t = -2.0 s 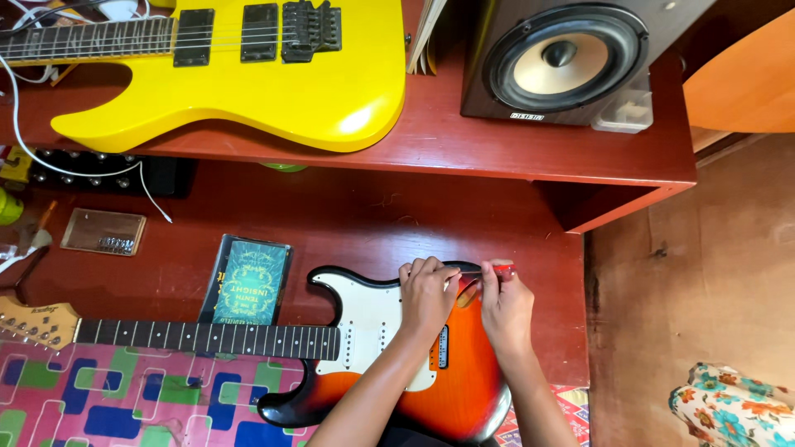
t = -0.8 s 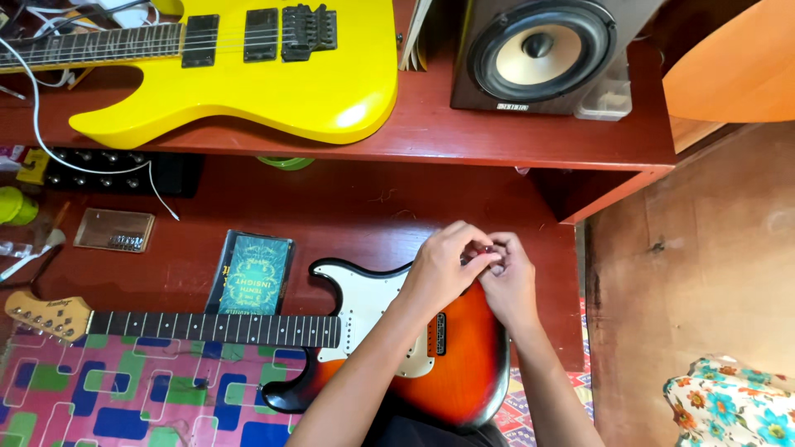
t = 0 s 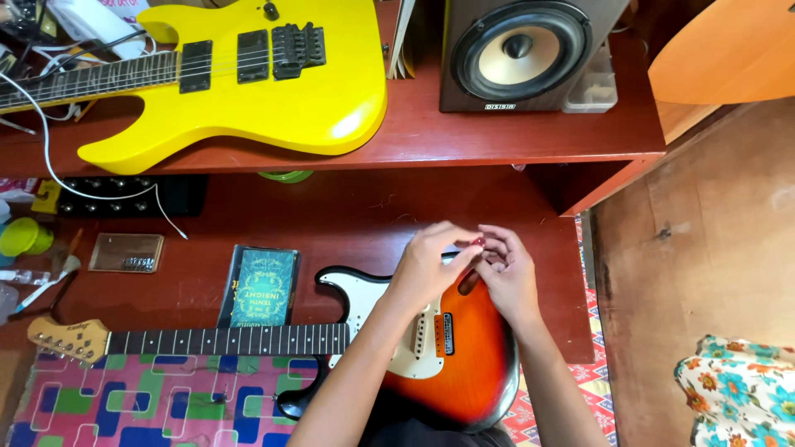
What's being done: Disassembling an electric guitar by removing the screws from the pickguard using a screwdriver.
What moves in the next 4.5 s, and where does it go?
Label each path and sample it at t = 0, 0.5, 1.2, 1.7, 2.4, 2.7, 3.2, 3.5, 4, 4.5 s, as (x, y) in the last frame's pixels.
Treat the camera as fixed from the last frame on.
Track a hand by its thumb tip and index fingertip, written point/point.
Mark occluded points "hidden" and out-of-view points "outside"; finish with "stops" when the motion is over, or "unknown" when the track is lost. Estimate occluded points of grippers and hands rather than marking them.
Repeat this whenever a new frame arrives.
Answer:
left hand: (478, 247)/(482, 235) (477, 254)/(486, 237) (491, 260)/(483, 254) (483, 257)/(480, 244) (493, 261)/(495, 245) (499, 260)/(483, 248) (491, 261)/(477, 250) (478, 253)/(483, 247) (489, 255)/(484, 236) (454, 267)/(461, 269)
right hand: (469, 260)/(476, 224) (469, 264)/(476, 237) (463, 268)/(466, 263) (470, 264)/(474, 248) (488, 258)/(480, 243) (476, 259)/(476, 249) (471, 259)/(473, 245) (475, 257)/(483, 239) (477, 268)/(471, 240) (482, 243)/(486, 226)

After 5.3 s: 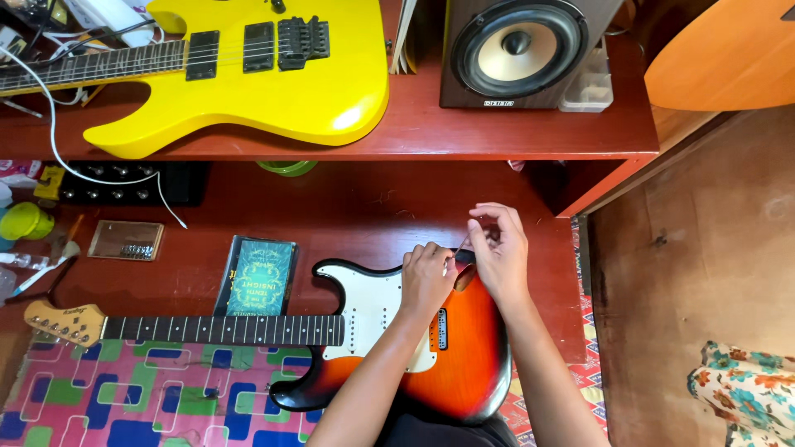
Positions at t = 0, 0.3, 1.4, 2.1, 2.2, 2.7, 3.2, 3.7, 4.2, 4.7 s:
red-handled screwdriver: (476, 236) (473, 227) (563, 229) (245, 349) (201, 354) (80, 382) outside outside outside outside
small pickguard screw: hidden hidden (421, 260) (251, 344) (207, 347) (71, 374) hidden hidden hidden hidden
left hand: (450, 264)/(450, 260) (450, 263)/(449, 259) (434, 260)/(429, 258) (250, 343)/(255, 342) (203, 345)/(212, 348) (78, 371)/(88, 375) outside outside outside outside
right hand: (474, 221)/(472, 212) (472, 219)/(477, 200) (561, 228)/(566, 211) (229, 355)/(230, 338) (180, 359)/(187, 342) (69, 387)/(63, 363) outside outside outside outside

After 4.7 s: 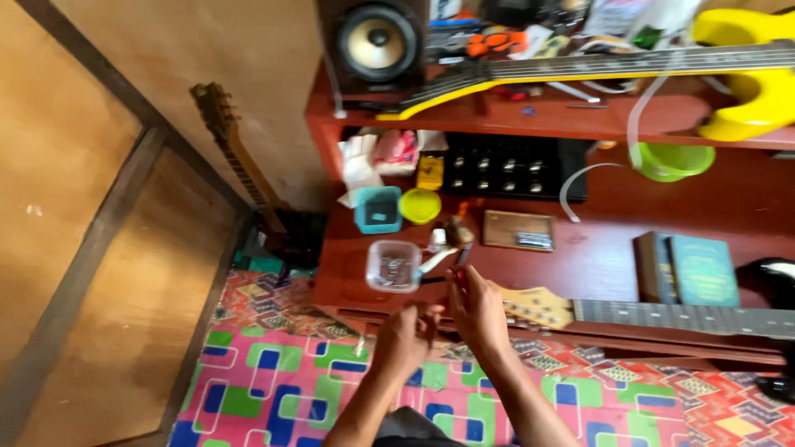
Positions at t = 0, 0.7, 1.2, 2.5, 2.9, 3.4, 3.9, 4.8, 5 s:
red-handled screwdriver: (458, 283) outside outside outside outside outside outside outside outside
left hand: (435, 321)/(438, 312) outside outside outside outside outside outside outside outside
right hand: (449, 277)/(453, 287) outside outside outside outside outside outside outside outside

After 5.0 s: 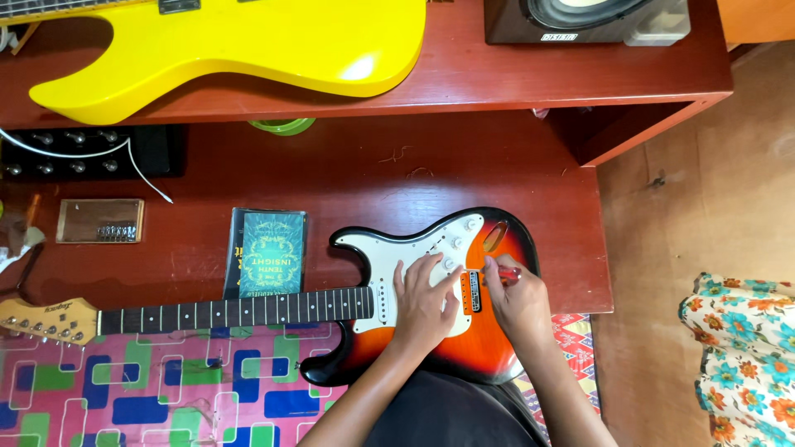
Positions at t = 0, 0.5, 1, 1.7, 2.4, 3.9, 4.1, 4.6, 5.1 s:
red-handled screwdriver: (502, 273) (499, 272) (499, 262) (496, 242) (502, 245) (504, 240) (499, 244) (502, 233) (504, 240)
left hand: (447, 292)/(462, 273) (510, 276)/(518, 267) (516, 268)/(511, 263) (524, 246)/(523, 226) (523, 264)/(516, 259) (503, 248)/(518, 232) (511, 256)/(515, 243) (521, 239)/(522, 226) (522, 245)/(523, 228)
right hand: (488, 261)/(488, 279) (499, 274)/(477, 260) (492, 275)/(485, 258) (495, 260)/(497, 229) (495, 262)/(513, 239) (486, 258)/(496, 241) (487, 261)/(491, 247) (364, 446)/outside unknown

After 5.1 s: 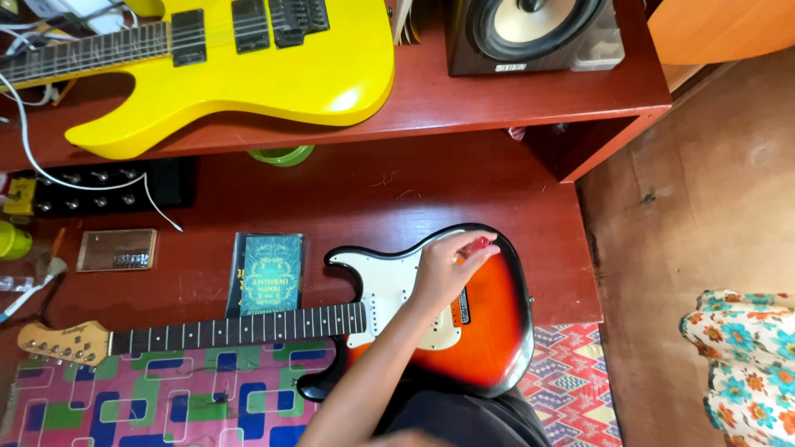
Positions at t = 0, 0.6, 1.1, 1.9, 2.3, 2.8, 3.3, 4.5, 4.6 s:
red-handled screwdriver: (477, 246) (475, 253) (479, 265) (477, 260) (481, 258) (476, 265) (546, 283) (83, 363) (54, 355)
small pickguard screw: hidden hidden hidden hidden hidden hidden (427, 284) (46, 375) (24, 364)
left hand: (494, 250)/(494, 234) (475, 265)/(481, 250) (471, 271)/(475, 265) (449, 286)/(453, 280) (449, 285)/(450, 283) (449, 285)/(446, 283) (431, 291)/(426, 288) (35, 376)/(42, 373) (11, 375)/(14, 368)

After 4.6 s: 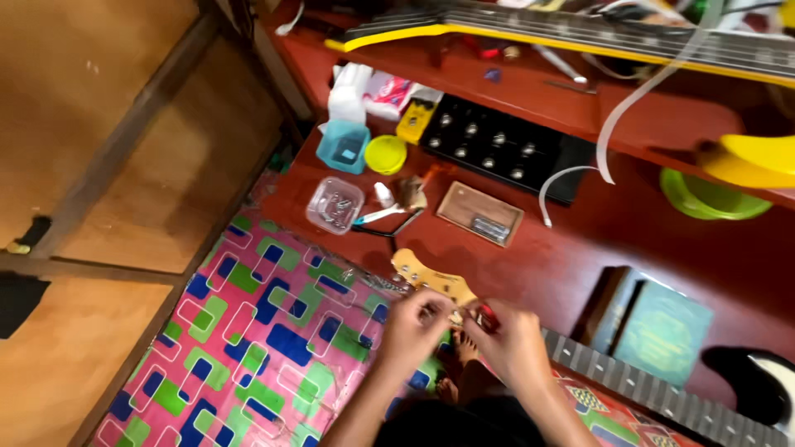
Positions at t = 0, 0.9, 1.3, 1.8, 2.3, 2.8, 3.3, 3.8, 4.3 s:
red-handled screwdriver: (488, 318) (377, 262) (393, 292) outside outside outside outside outside outside
clear plastic container of screws: (335, 205) (332, 210) (352, 228) (547, 263) (573, 259) (593, 250) (594, 231) (633, 235) (633, 235)
left hand: (443, 313)/(448, 308) (310, 208)/(317, 206) (329, 225)/(316, 242) (513, 259)/(508, 273) (545, 255)/(545, 274) (567, 246)/(565, 256) (569, 238)/(568, 237) (634, 278)/(601, 262) outside
right hand: (466, 325)/(472, 325) (344, 222)/(349, 223) (379, 279)/(388, 284) outside/(568, 444) outside outside/(703, 424) outside outside outside

